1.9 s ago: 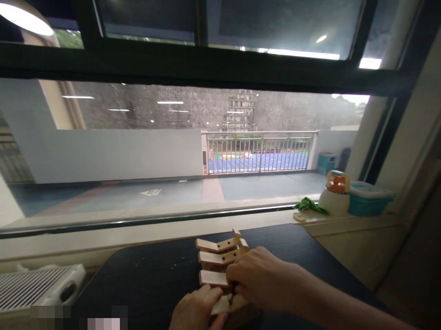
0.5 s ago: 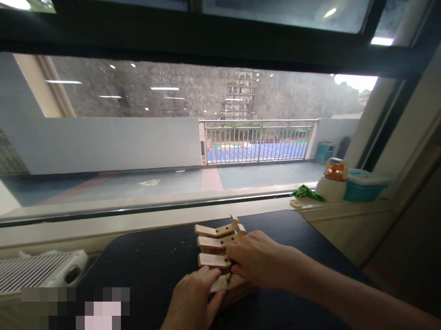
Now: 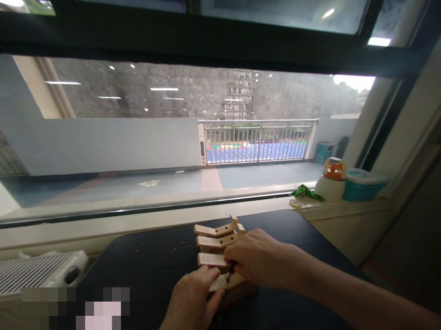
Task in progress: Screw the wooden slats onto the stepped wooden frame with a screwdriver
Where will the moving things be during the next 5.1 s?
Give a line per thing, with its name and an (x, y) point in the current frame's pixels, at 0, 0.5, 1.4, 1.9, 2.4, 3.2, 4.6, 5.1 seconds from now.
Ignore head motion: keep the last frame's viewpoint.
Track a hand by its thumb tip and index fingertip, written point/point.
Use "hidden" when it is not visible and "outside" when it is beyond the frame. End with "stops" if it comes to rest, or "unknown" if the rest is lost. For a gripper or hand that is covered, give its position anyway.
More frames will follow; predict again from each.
left hand: (216, 291)/(225, 275) (217, 290)/(225, 277) (218, 287)/(225, 279) stops
right hand: (236, 264)/(234, 269) (236, 264)/(236, 262) (238, 264)/(233, 266) (226, 261)/(234, 264) (228, 258)/(234, 266) (233, 259)/(235, 266) (223, 264)/(224, 266) (232, 265)/(236, 270)

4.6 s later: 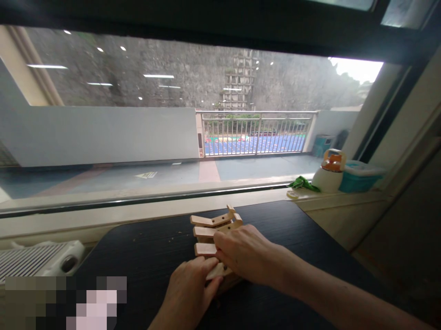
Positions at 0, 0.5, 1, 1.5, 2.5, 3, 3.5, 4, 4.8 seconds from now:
right hand: (220, 253)/(221, 254) (229, 253)/(233, 258) (227, 255)/(230, 255) (220, 251)/(225, 249) (232, 260)/(235, 262) (230, 257)/(231, 250) (225, 254)/(233, 255) (230, 256)/(235, 261) (231, 253)/(234, 256)

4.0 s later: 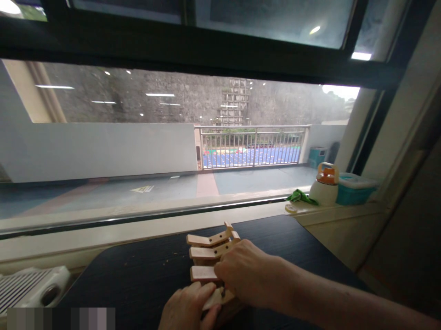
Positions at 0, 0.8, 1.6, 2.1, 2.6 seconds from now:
right hand: (228, 281)/(234, 286) (229, 276)/(232, 280) (232, 284)/(236, 289) (234, 277)/(230, 275) (223, 272)/(232, 276)

